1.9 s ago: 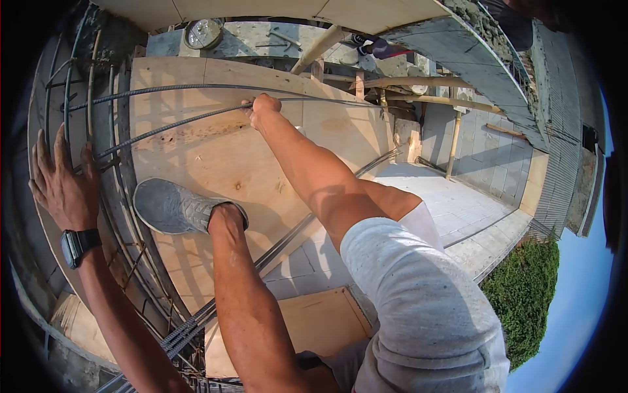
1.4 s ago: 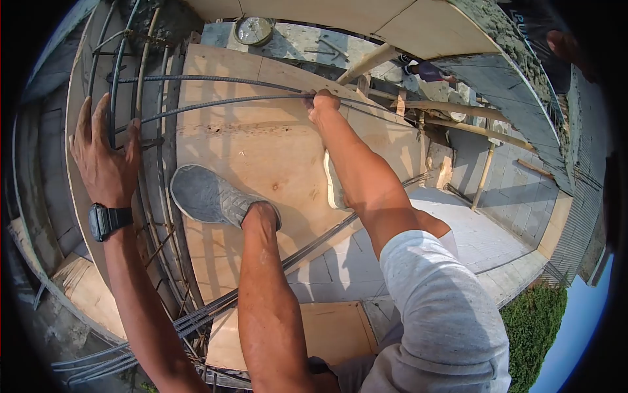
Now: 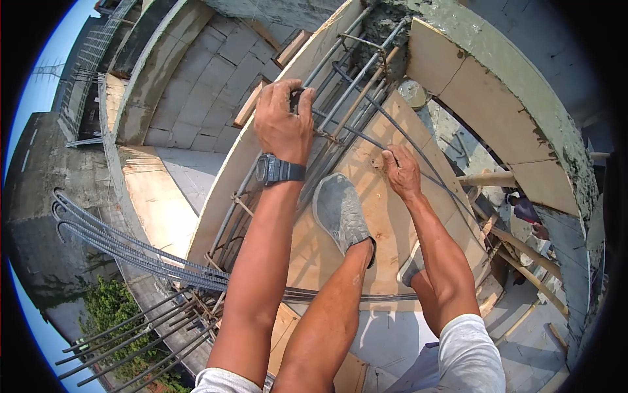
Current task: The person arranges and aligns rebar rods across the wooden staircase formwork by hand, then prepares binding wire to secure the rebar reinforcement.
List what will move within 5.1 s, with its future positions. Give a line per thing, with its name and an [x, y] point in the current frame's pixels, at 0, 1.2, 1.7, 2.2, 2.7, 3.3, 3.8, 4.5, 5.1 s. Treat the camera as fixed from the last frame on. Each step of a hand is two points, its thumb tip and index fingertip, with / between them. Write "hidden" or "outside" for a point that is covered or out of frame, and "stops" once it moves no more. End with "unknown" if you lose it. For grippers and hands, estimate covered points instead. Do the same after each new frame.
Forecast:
hooked steel rebar rod: [394, 155] [394, 164] [393, 166] [393, 174] [392, 163] [392, 170] [395, 172] [397, 173] [406, 186]
left hand: [308, 90]/[298, 85] [293, 91]/[297, 81] [293, 97]/[298, 83] [296, 94]/[298, 83] [311, 83]/[274, 78] [300, 74]/[277, 84] [302, 73]/[272, 78] [302, 79]/[281, 75] [310, 90]/[289, 70]
right hand: [385, 150]/[389, 148] [374, 154]/[383, 159] [374, 153]/[384, 162] [372, 161]/[381, 169] [373, 153]/[380, 159] [367, 154]/[372, 162] [368, 154]/[376, 158] [376, 160]/[383, 165] [398, 175]/[399, 183]

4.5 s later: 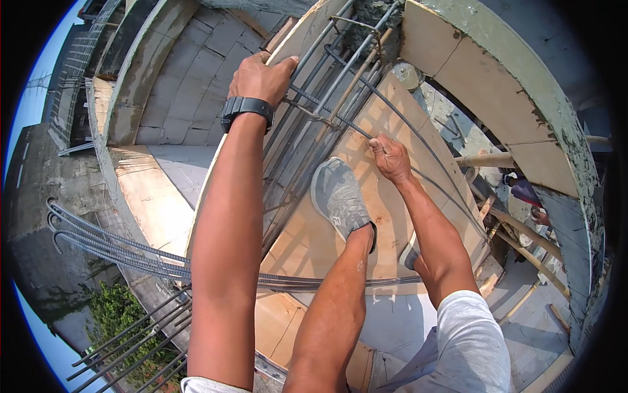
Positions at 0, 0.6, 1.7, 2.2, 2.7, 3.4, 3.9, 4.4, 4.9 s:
hooked steel rebar rod: [394, 155] [404, 168] [410, 159] [411, 151] [402, 168] [430, 182] stops
bundle of hooked rebar rods: [296, 284] [296, 284] [296, 284] [296, 284] [296, 284] [296, 284] [360, 305] [295, 280] [317, 248]
left hand: [294, 63]/[271, 61] [304, 74]/[281, 54] [310, 85]/[275, 57] [318, 75]/[275, 65] [315, 70]/[273, 59] [292, 292]/[295, 283] [288, 273]/[291, 266] [300, 274]/[304, 268] [317, 246]/[319, 240]
right hand: [373, 143]/[380, 148] [397, 157]/[398, 166] [399, 140]/[406, 164] [396, 125]/[400, 147] [381, 140]/[388, 151] [421, 373]/[423, 364] outside outside outside

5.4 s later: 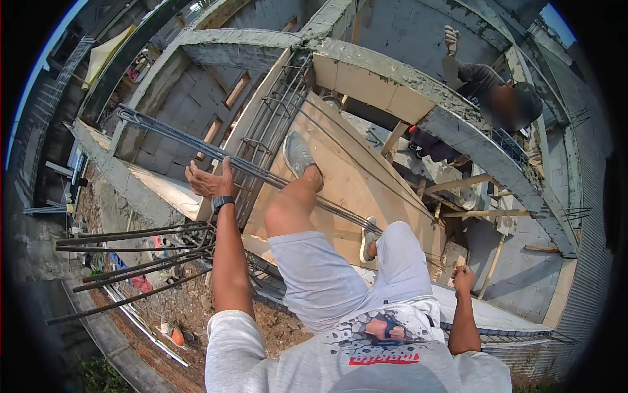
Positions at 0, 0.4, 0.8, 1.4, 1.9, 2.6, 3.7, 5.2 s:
bundle of hooked rebar rods: [279, 183] [279, 183] [252, 164] [277, 151] [267, 162] [262, 171] [330, 215] [333, 208]
left hand: [230, 159]/[198, 156] [249, 187]/[214, 168] [243, 181]/[214, 168] [247, 188]/[211, 167] [247, 186]/[213, 167] [247, 184]/[211, 168] [214, 143]/[226, 139] [201, 115]/[206, 116]
right hand: [458, 264]/[456, 269] [257, 166]/[262, 151] [206, 162]/[214, 142] [231, 154]/[237, 142] [224, 167]/[229, 154] [223, 172]/[226, 158] [375, 225]/[367, 235] [383, 222]/[376, 225]

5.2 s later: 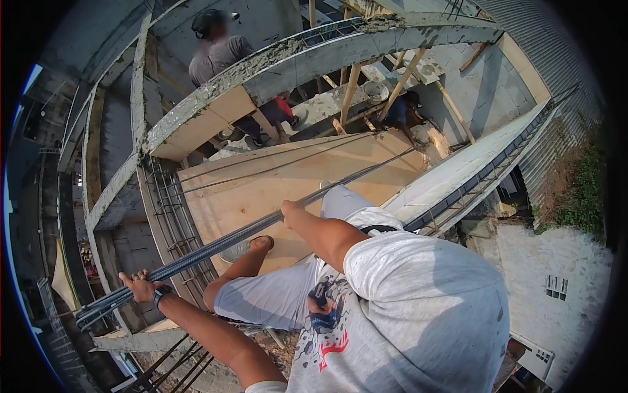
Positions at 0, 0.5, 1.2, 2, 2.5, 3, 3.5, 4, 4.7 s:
bundle of hooked rebar rods: [260, 225] [258, 223] [250, 230] [226, 227] [226, 227] [219, 232] [212, 239] [227, 238] [234, 238]
left hand: [120, 275]/[124, 271] [121, 278]/[127, 271] [156, 279]/[169, 261] [196, 230]/[208, 222] [197, 227]/[210, 223] [201, 229]/[210, 224] [212, 241]/[212, 237] [225, 236]/[229, 234] [234, 238]/[237, 236]
right hand: [285, 203]/[287, 208] [287, 199]/[289, 204] [290, 196]/[297, 200] [192, 224]/[195, 216] [207, 252]/[208, 243] [198, 229]/[197, 225] [195, 249]/[196, 246] [214, 245]/[215, 242] [218, 250]/[216, 247]

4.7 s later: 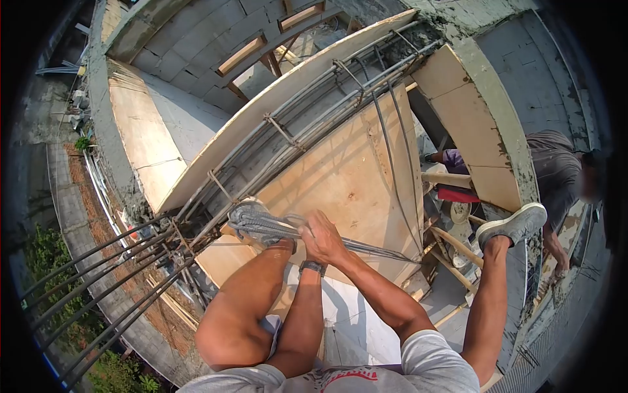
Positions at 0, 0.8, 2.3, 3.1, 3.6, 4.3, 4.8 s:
bundle of hooked rebar rods: [324, 239] [318, 236] [323, 245] [333, 251] [314, 246] [316, 249] [326, 249]
hooked steel rebar rod: hidden hidden [383, 231] [388, 231] [375, 219] [385, 202] [423, 248]
left hand: [318, 222]/[320, 220] [320, 226]/[320, 219] [298, 228]/[312, 231] [294, 226]/[300, 242] stops
right hand: [302, 231]/[304, 223] [302, 224]/[299, 223] [323, 205]/[321, 203] [315, 201]/[313, 201] [321, 189]/[324, 195] [350, 166]/[350, 174] [382, 217]/[383, 229]

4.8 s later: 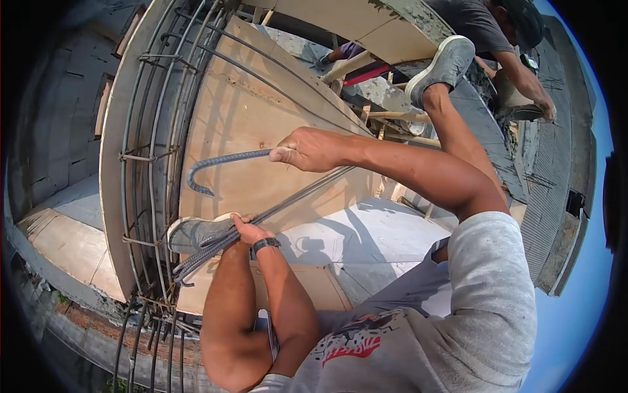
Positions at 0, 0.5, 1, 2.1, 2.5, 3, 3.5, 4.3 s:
bundle of hooked rebar rods: [270, 211] [271, 212] [256, 220] [292, 204] [296, 204] [297, 204] [299, 205] [300, 187]
hooked steel rebar rod: [343, 152] [375, 148] [178, 220] [284, 196] [286, 201] [284, 212] [306, 212] [315, 187]
left hand: [230, 214]/[246, 222] [230, 214]/[246, 222] [233, 215]/[245, 221] [250, 198]/[265, 200] [256, 199]/[268, 201] [257, 197]/[262, 199] [249, 207]/[256, 204] [252, 180]/[259, 189]
right hand: [270, 156]/[291, 161] [324, 141]/[360, 151] [84, 255]/[130, 240] [310, 177]/[317, 182] [321, 175]/[323, 176] [338, 176]/[336, 178] [370, 189]/[364, 191] [356, 169]/[357, 169]

